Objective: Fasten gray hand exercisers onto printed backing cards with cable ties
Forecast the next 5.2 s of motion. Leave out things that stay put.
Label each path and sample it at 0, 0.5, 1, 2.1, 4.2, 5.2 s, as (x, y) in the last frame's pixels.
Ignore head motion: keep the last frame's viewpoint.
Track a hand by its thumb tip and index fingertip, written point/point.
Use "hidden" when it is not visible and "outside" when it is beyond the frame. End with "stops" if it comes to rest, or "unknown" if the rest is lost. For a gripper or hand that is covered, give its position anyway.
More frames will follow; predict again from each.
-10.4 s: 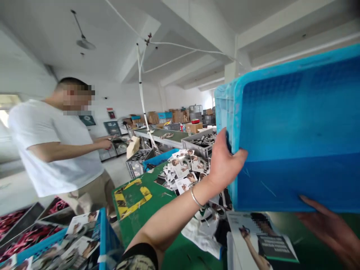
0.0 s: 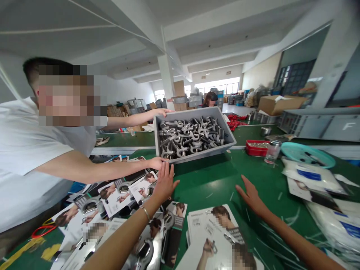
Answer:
gray plastic crate: (193, 135) (193, 135) (193, 135) (213, 127) (217, 147) (217, 147)
stack of printed backing cards: (217, 244) (217, 244) (217, 244) (217, 244) outside outside
left hand: (178, 180)/(173, 165) (185, 185)/(180, 174) (180, 177)/(172, 168) (179, 142)/(179, 141) (182, 266)/(195, 243) (198, 261)/(191, 236)
right hand: (237, 187)/(240, 177) (247, 173)/(250, 169) (257, 167)/(260, 162) (259, 140)/(260, 135) (238, 263)/(232, 226) (279, 236)/(280, 230)

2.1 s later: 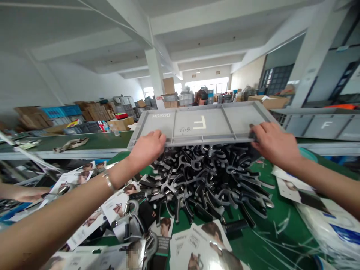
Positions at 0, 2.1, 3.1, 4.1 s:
gray plastic crate: (202, 127) (204, 149) stops
stack of printed backing cards: (202, 251) outside outside outside
white cable tie: hidden hidden (282, 238) outside
left hand: (162, 146)/(162, 144) outside outside/(174, 269) outside
right hand: (254, 142)/(254, 136) outside/(225, 253) (274, 248)/(274, 240) outside

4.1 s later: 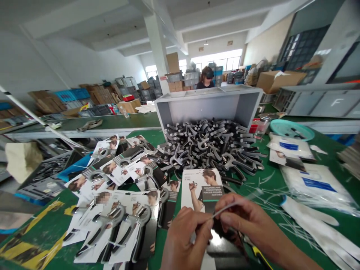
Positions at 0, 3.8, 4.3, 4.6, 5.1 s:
printed backing card: (205, 202) (169, 216) (169, 216) (168, 214) (169, 211)
white cable tie: (231, 205) (173, 203) (173, 203) (172, 202) (174, 200)
right hand: (224, 212)/(220, 210) (183, 203)/(174, 206) (183, 203)/(174, 205) (182, 202)/(174, 204) (179, 202)/(177, 205)

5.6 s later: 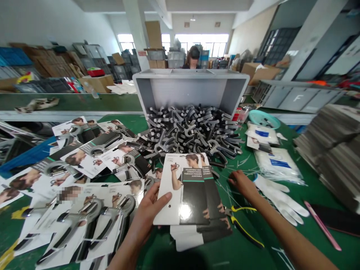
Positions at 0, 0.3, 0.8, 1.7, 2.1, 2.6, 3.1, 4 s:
printed backing card: (182, 189) (182, 188) (176, 192) (179, 202) (179, 203) (177, 202) (177, 203) (191, 192)
white cable tie: hidden (233, 167) (216, 170) (163, 177) (160, 186) (160, 190) (161, 182) (167, 210)
left hand: (173, 192)/(169, 182) (168, 205)/(167, 192) (147, 201)/(151, 195) (159, 204)/(156, 202) (160, 204)/(160, 198) (163, 198)/(157, 188) (156, 187)/(158, 181) (141, 192)/(141, 179)
right hand: (229, 176)/(231, 178) (235, 168)/(236, 169) unknown

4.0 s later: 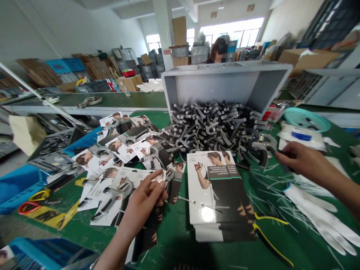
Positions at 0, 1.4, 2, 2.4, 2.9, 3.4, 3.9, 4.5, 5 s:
white cable tie: (214, 192) hidden (210, 178) (210, 174) (211, 176) (211, 177) (211, 177) (205, 167) (204, 180)
gray hand exerciser: (264, 148) (213, 191) (211, 192) (214, 190) (214, 190) (214, 190) (215, 190) (212, 172) (211, 183)
left hand: (166, 181)/(166, 170) (201, 177)/(207, 171) (212, 175)/(213, 175) (209, 175)/(211, 175) (210, 174)/(212, 175) (209, 176)/(211, 177) (210, 177)/(213, 177) (223, 191)/(224, 195) (224, 216)/(216, 201)
right hand: (270, 155)/(277, 157) (222, 187)/(220, 178) (217, 195)/(212, 192) (215, 175)/(217, 180) (212, 181)/(214, 186) (212, 181)/(214, 186) (212, 181)/(214, 186) (217, 173)/(212, 167) (218, 177)/(214, 172)

